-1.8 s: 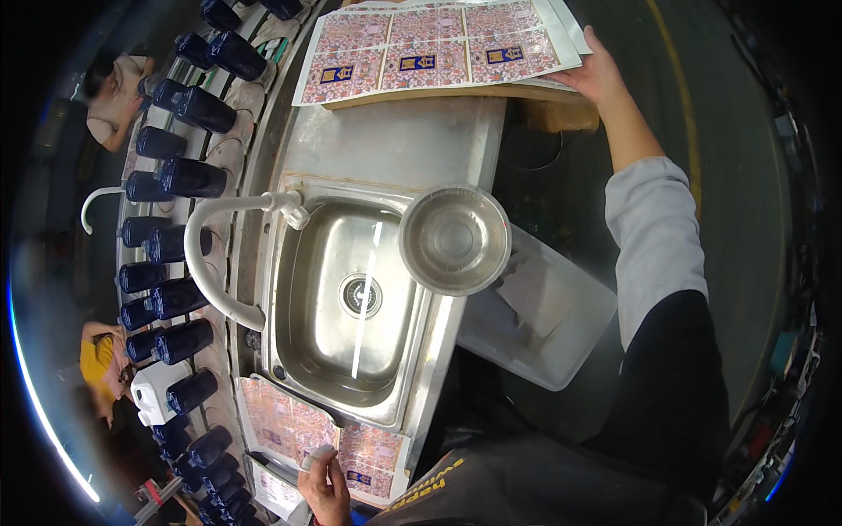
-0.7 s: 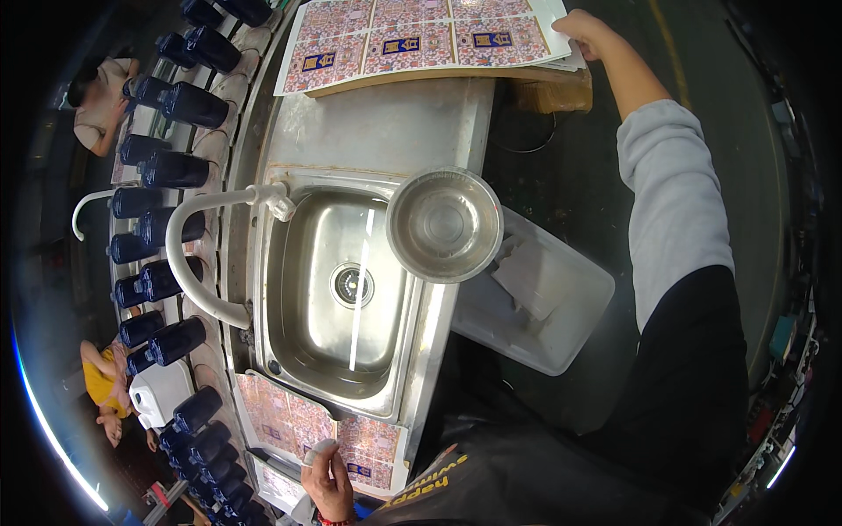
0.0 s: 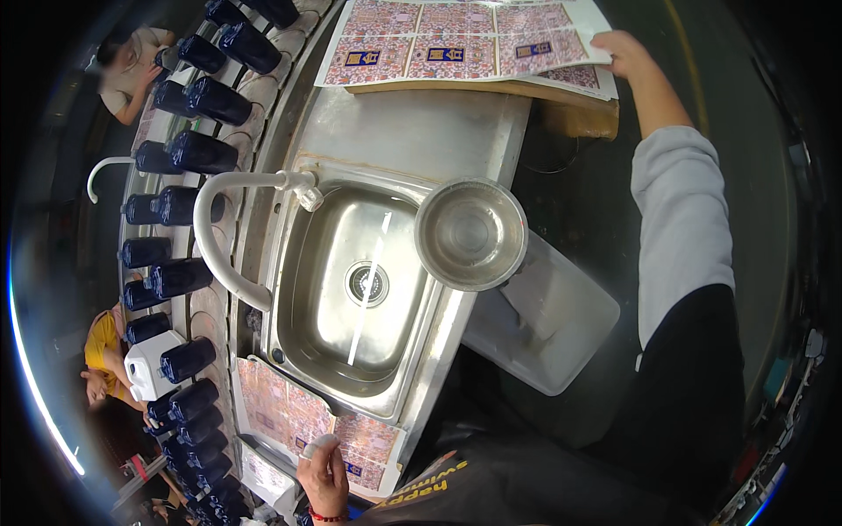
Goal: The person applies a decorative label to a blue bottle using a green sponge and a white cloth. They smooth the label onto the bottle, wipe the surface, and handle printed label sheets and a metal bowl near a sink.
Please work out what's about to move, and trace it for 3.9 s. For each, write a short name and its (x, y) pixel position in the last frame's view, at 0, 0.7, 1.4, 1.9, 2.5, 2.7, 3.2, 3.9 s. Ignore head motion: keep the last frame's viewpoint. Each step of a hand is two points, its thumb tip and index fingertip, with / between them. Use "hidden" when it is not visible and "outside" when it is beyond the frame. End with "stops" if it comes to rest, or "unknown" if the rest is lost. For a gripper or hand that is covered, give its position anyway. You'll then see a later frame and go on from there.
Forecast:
stack of printed label sheets: (458, 37) (451, 30) (573, 189) (442, 353) (462, 500) (546, 440) (584, 437) (625, 370)
left hand: (333, 452)/(336, 443) (344, 452)/(343, 447) (192, 342)/(218, 226) (256, 498)/(259, 439) outside (520, 525)/outside (551, 499)/(537, 493) (588, 446)/(590, 443)
right hand: (587, 38)/(582, 33) (584, 71)/(577, 62) (652, 305)/(654, 275) (605, 332)/(611, 302) (602, 288)/(589, 267) (641, 254)/(634, 241) (682, 283)/(667, 272) (705, 290)/(694, 280)

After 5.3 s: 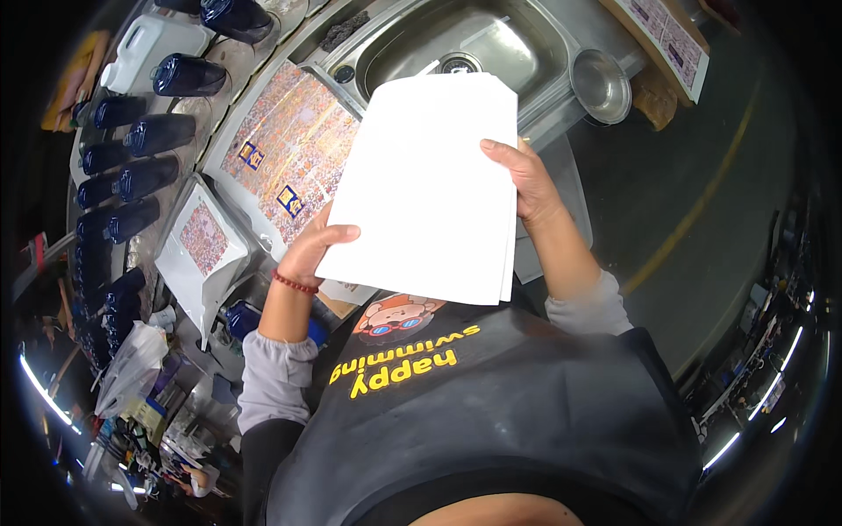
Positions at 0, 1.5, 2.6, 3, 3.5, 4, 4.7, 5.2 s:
stack of printed label sheets: (428, 184) (217, 264) (225, 254) (226, 254) (223, 277) (225, 301) (225, 301) (216, 296)
metal bowl: (601, 87) (432, 58) (492, 39) (477, 35) (389, 20) (328, 11) (297, 24) (399, 39)
left hand: (355, 229)/(359, 197) (227, 366)/(233, 327) (224, 353)/(230, 318) (224, 355)/(229, 320) (234, 369)/(234, 337) (252, 379)/(246, 350) (247, 377)/(243, 348) (233, 377)/(232, 347)
right hand: (494, 139)/(472, 129) (460, 67)/(458, 77) (504, 59)/(496, 58) (493, 54)/(492, 59) (417, 31)/(417, 37) (354, 25)/(353, 31) (315, 37)/(332, 37) (413, 53)/(415, 63)

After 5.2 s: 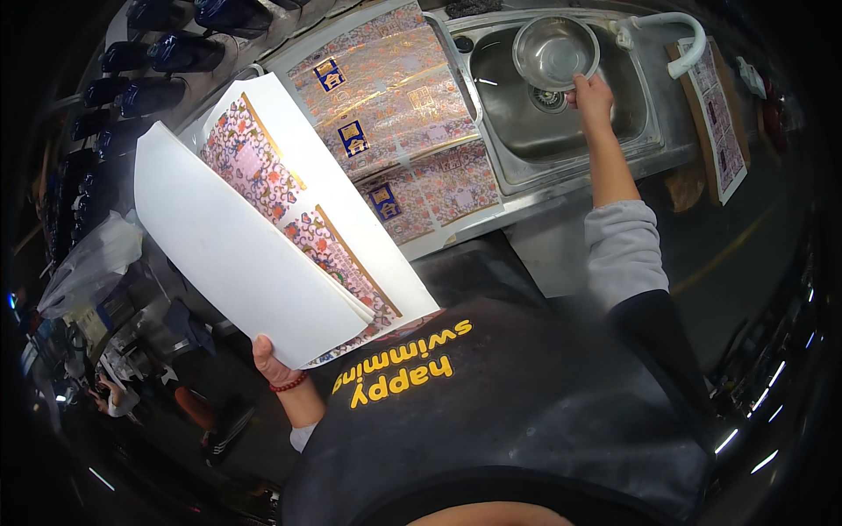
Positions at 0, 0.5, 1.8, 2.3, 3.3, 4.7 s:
stack of printed label sheets: (270, 230) (263, 226) (299, 163) (441, 185) (568, 128) (518, 92)
metal bowl: (555, 53) (542, 81) (691, 154) (692, 170) stops
left hand: (260, 341)/(266, 301) (245, 340)/(253, 300) (232, 293)/(249, 246) (312, 278)/(333, 214) (308, 324)/(285, 220) (122, 316)/(129, 268)
right hand: (574, 71)/(571, 80) (557, 99)/(559, 113) (687, 172)/(681, 171) (667, 241)/(612, 209) (601, 142)/(607, 137) (535, 109)/(537, 118)

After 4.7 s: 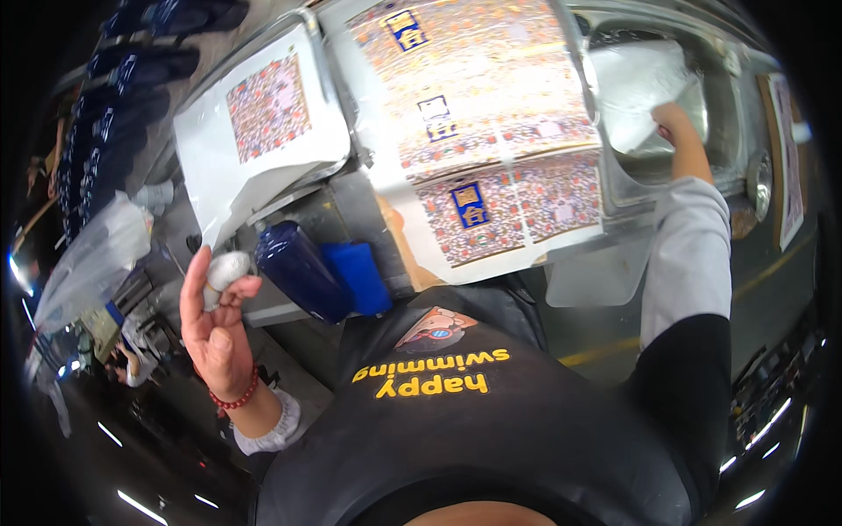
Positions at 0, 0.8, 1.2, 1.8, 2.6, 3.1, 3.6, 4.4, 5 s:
stack of printed label sheets: (638, 89) (638, 112) stops
dark blue bottle: (303, 271) (303, 271) (303, 271) (303, 271) (289, 255) (289, 256) (274, 284) (284, 263) (285, 257)
small flat green sponge: hidden (235, 284) (258, 301) (314, 336) hidden hidden hidden hidden hidden
floral label with blue and gold emblem: (421, 24) (421, 24) (421, 24) (421, 24) outside outside outside outside outside
left hand: (218, 340)/(202, 251) (241, 290)/(236, 280) (237, 251)/(230, 252) (310, 377)/(293, 354) (308, 313)/(283, 287) (310, 316)/(284, 288) (311, 311)/(257, 294) (322, 288)/(279, 281) (322, 293)/(271, 275)
right hand: (653, 111)/(654, 120) (414, 209)/(418, 193) (366, 315)/(355, 303) (318, 376)/(286, 372) outside outside outside outside outside

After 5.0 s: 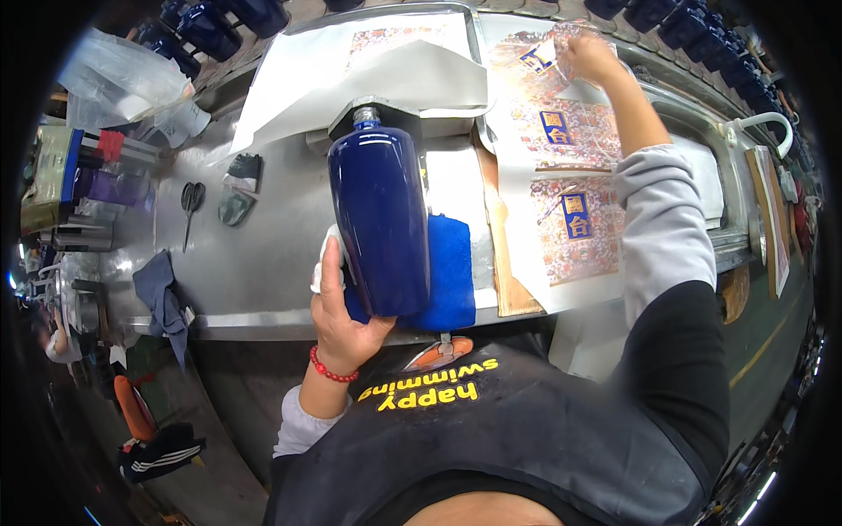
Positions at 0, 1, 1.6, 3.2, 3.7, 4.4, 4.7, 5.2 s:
dark blue bottle: (380, 217) (380, 217) (381, 199) (391, 216) stops
floral label with blue and gold emblem: (539, 59) (609, 58) (590, 93) (424, 316) (390, 227) (381, 215) stops
left hand: (400, 301)/(342, 238) (400, 304)/(336, 216) (404, 295)/(398, 247) (355, 244)/(343, 222) (363, 185)/(340, 166) (316, 160)/(315, 145) (373, 244)/(339, 162) (375, 264)/(325, 166)
right hand: (562, 47)/(572, 48) (630, 0)/(647, 12) (624, 18)/(646, 25) (446, 223)/(506, 199) (409, 144)/(437, 132) (438, 139)/(431, 108) (415, 230)/(420, 151) (428, 233)/(438, 149)

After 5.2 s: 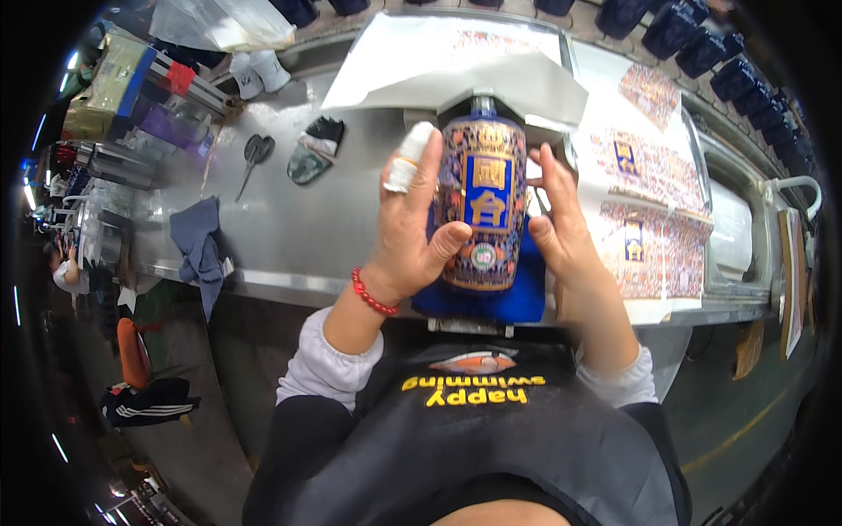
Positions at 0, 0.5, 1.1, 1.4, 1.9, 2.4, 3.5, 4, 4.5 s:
small flat green sponge: (541, 201) (549, 223) hidden hidden hidden hidden hidden hidden hidden
floral label with blue and gold emblem: (485, 197) (481, 194) (473, 197) (470, 199) (465, 201) (472, 202) (479, 195) stops
left hand: (477, 241)/(438, 139) (478, 309)/(417, 193) (465, 265)/(446, 175) (453, 260)/(430, 170) (444, 254)/(425, 166) (458, 245)/(436, 149) (467, 266)/(459, 152) unknown
right hand: (520, 225)/(536, 152) (515, 261)/(535, 166) (496, 282)/(511, 206) (501, 278)/(523, 198) (516, 254)/(531, 187) (503, 251)/(524, 160) (508, 282)/(526, 155) (513, 298)/(526, 151) (508, 279)/(523, 143)

